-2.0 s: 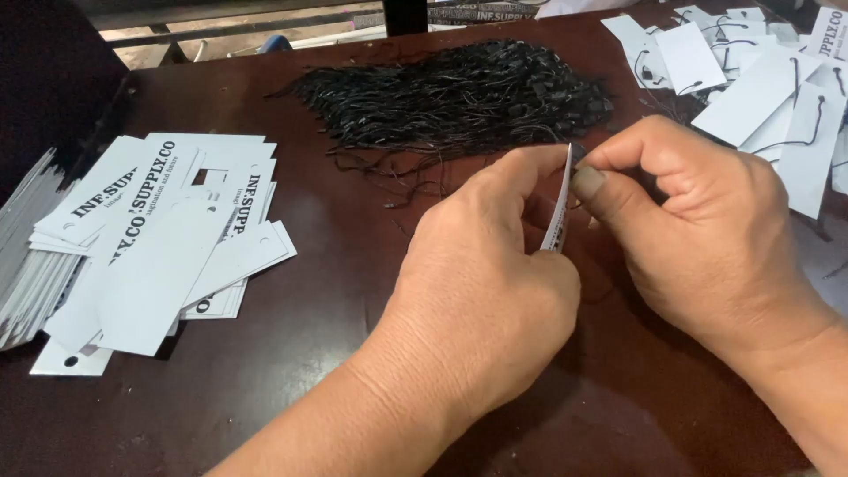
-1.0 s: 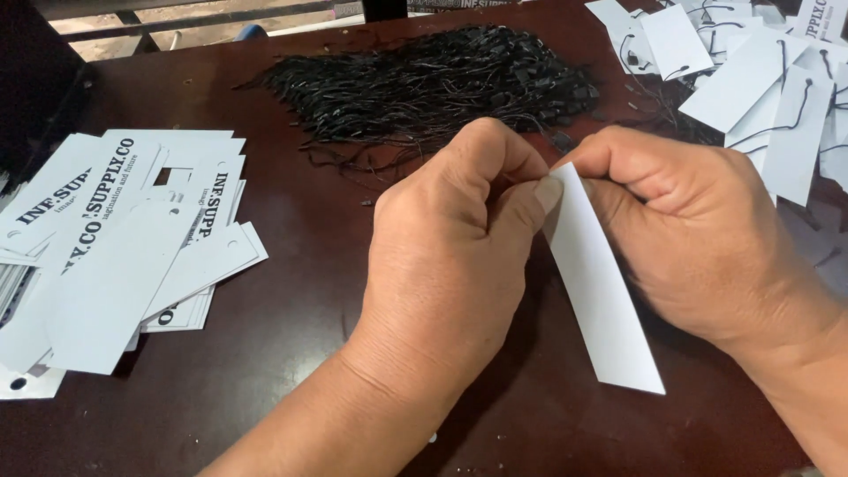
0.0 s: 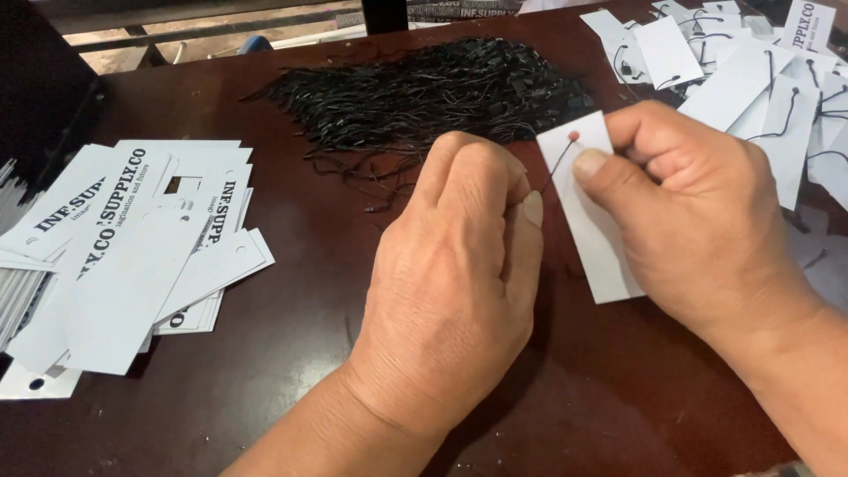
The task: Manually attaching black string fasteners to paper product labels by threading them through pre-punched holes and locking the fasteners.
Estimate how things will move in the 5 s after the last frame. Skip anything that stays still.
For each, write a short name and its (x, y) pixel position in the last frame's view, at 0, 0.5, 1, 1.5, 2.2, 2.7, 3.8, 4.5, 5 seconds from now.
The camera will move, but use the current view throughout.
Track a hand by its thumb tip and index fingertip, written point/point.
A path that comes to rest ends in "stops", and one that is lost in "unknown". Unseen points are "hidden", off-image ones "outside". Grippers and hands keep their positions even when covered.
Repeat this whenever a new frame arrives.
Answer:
white paper label: (594, 209) (631, 176) (637, 143) (664, 96) (825, 108) outside (781, 114) (769, 111) (769, 111)
black string fastener: (554, 167) (617, 112) (623, 108) (652, 89) (738, 82) (791, 92) (721, 101) stops
left hand: (526, 203)/(512, 207) (516, 218)/(500, 230) (516, 224)/(500, 242) (535, 248)/(519, 256) (528, 243)/(510, 258) (530, 248)/(517, 258) (524, 252)/(515, 264) (528, 252)/(515, 262) (528, 245)/(516, 258)
right hand: (586, 161)/(585, 178) (639, 137)/(671, 108) (630, 155)/(649, 97) (663, 122)/(669, 84) (833, 122)/outside outside (788, 148)/(811, 89) outside (819, 144)/(826, 91)

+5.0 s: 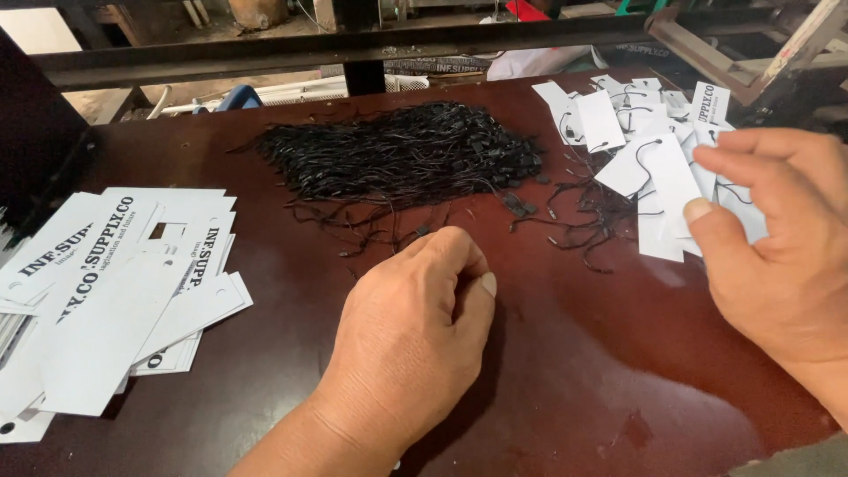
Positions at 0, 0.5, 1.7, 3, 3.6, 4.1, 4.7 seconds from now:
black string fastener: hidden hidden (520, 184) (543, 181) (555, 180) (569, 182) (489, 217)
tangle of black string fasteners: hidden hidden (402, 232) (517, 210) (393, 264) (392, 263) hidden
left hand: (478, 282)/(468, 293) (476, 284)/(468, 291) (469, 282)/(466, 290) (512, 185)/(512, 189) (399, 168)/(404, 178) (353, 205)/(365, 215) (464, 241)/(472, 225)
right hand: (706, 199)/(705, 159) (616, 223)/(600, 210) (560, 192)/(562, 188) (569, 179)/(571, 171) (632, 162)/(623, 146) (621, 164)/(610, 152) (523, 211)/(507, 206)

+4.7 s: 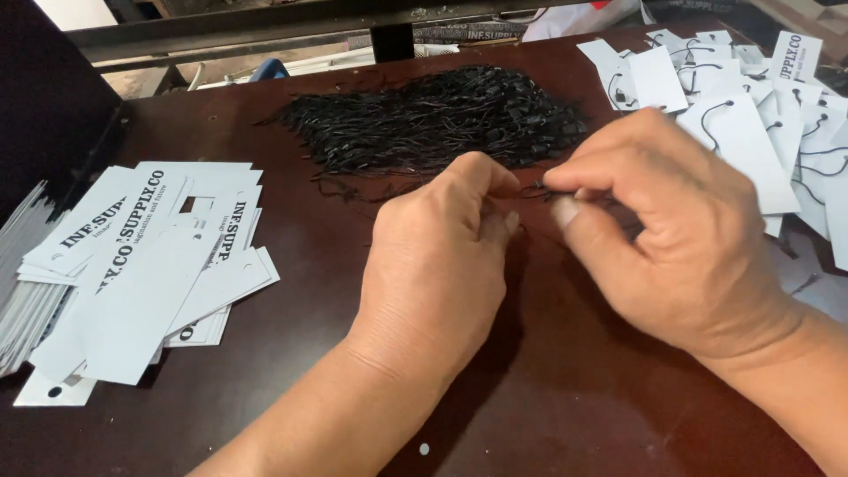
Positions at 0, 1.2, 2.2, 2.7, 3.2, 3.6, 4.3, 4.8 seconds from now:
white paper label: (143, 301) (143, 301) (170, 245) (285, 262) (391, 269) (416, 280) (424, 400) (405, 410)
black string fastener: (533, 193) (528, 214) (554, 286) (553, 289) (559, 287) (499, 194) (486, 224) (488, 219)
left hand: (502, 220)/(512, 202) (505, 220)/(512, 205) (201, 260)/(143, 285) (281, 223)/(306, 218) (384, 229)/(400, 202) (424, 238)/(455, 195) (452, 276)/(476, 249) (455, 277)/(485, 241)
right hand: (574, 186)/(556, 180) (540, 224)/(541, 225) (544, 217)/(548, 224) (543, 217)/(545, 223) (542, 218)/(540, 228) (523, 216)/(524, 222) (498, 237)/(496, 249) (496, 229)/(500, 251)

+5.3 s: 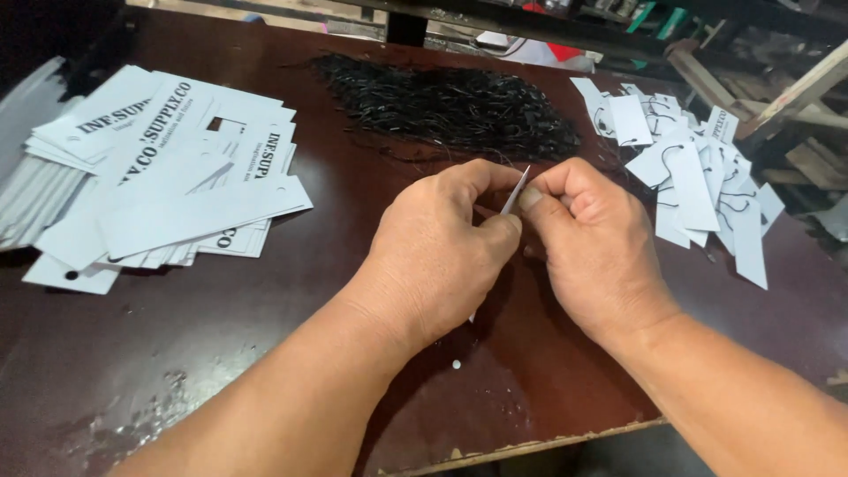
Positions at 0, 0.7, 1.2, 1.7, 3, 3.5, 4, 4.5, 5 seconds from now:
white paper label: (504, 219) (526, 175) (543, 239) (608, 275) (700, 208) (767, 180) (737, 202) (781, 208) (781, 208)
black string fastener: (523, 189) (522, 194) (520, 194) hidden (667, 162) (743, 143) (697, 176) (711, 177) (711, 177)
left hand: (501, 222)/(529, 197) (505, 218)/(516, 179) (495, 201)/(519, 194) (497, 202)/(492, 222) (476, 201)/(472, 228) (478, 209)/(473, 230) (480, 209)/(475, 233) (481, 200)/(476, 222) (488, 218)/(483, 236)
right hand: (525, 192)/(524, 215) (530, 200)/(522, 214) (524, 204)/(516, 218) (519, 210)/(501, 237) (677, 184)/(683, 146) (779, 159)/(803, 137) (746, 180)/(772, 152) (597, 195)/(580, 189) (574, 196)/(557, 182)

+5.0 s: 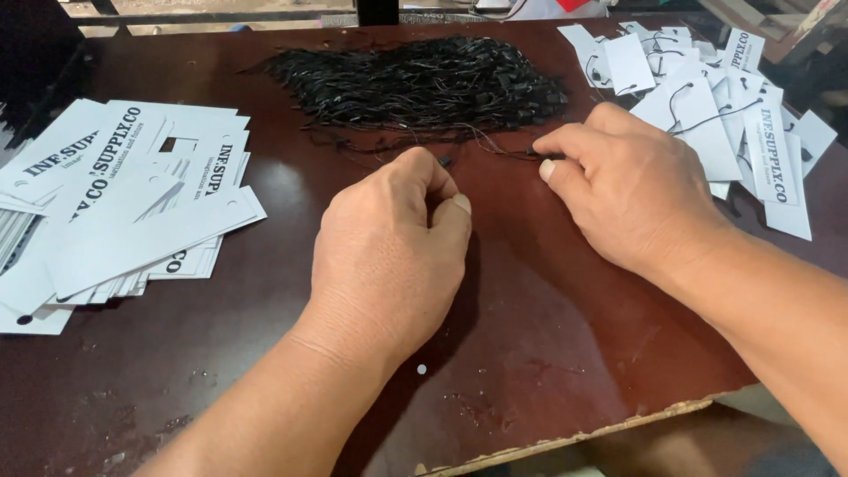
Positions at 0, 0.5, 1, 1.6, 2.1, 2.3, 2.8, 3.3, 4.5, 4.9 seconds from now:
black string fastener: (527, 154) (525, 162) (527, 163) (536, 134) (576, 155) (597, 138) (598, 143) (605, 155) (595, 160) (574, 156)
left hand: (446, 202)/(445, 222) (445, 203)/(445, 223) (448, 205)/(447, 222) (486, 211)/(484, 207) (541, 169)/(552, 167) (514, 140)/(521, 151) (441, 113)/(454, 116) (457, 120)/(464, 109) (451, 139)/(490, 95) (509, 195)/(560, 92)
right hand: (558, 162)/(540, 148) (564, 158)/(559, 161) (566, 154)/(567, 164) (591, 143)/(592, 138) (608, 157)/(604, 155) (679, 148)/(659, 128) (686, 148)/(683, 124) (664, 147)/(659, 128) (629, 152)/(625, 130) (541, 171)/(524, 126)

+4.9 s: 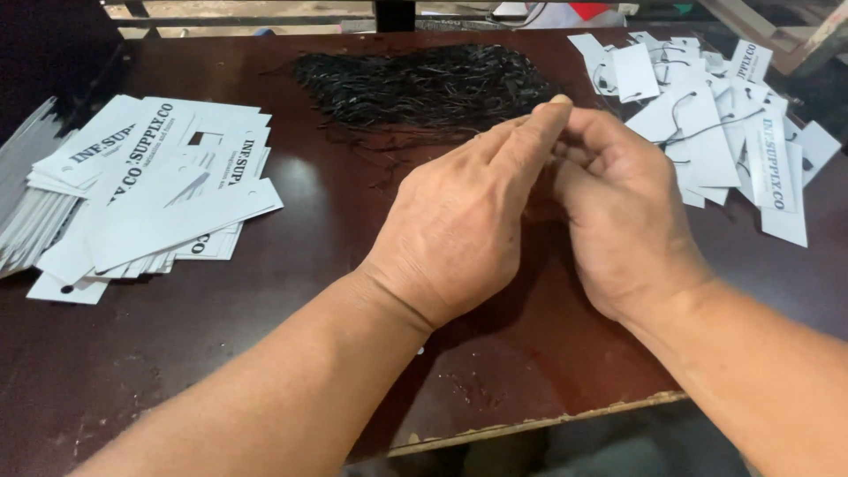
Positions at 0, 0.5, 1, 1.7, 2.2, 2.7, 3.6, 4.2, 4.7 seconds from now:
white paper label: (189, 223) (189, 223) (189, 223) (189, 223) (189, 223) (189, 223) (189, 223) (198, 202) (176, 169)
black string fastener: (572, 161) (545, 155) (517, 149) (508, 161) (515, 161) (513, 142) (520, 163) stops
left hand: (507, 196)/(557, 101) (494, 167)/(529, 141) (487, 157)/(501, 147) (486, 162)/(496, 159) (491, 157)/(490, 163) (526, 149)/(466, 194) (279, 105)/(298, 103) (191, 187)/(155, 201) (167, 156)/(144, 186)
right hand: (539, 174)/(524, 131) (529, 159)/(519, 174) (542, 150)/(527, 170) (530, 179)/(516, 196) (536, 181)/(518, 193) (519, 188)/(511, 169) (530, 173)/(519, 191) stops

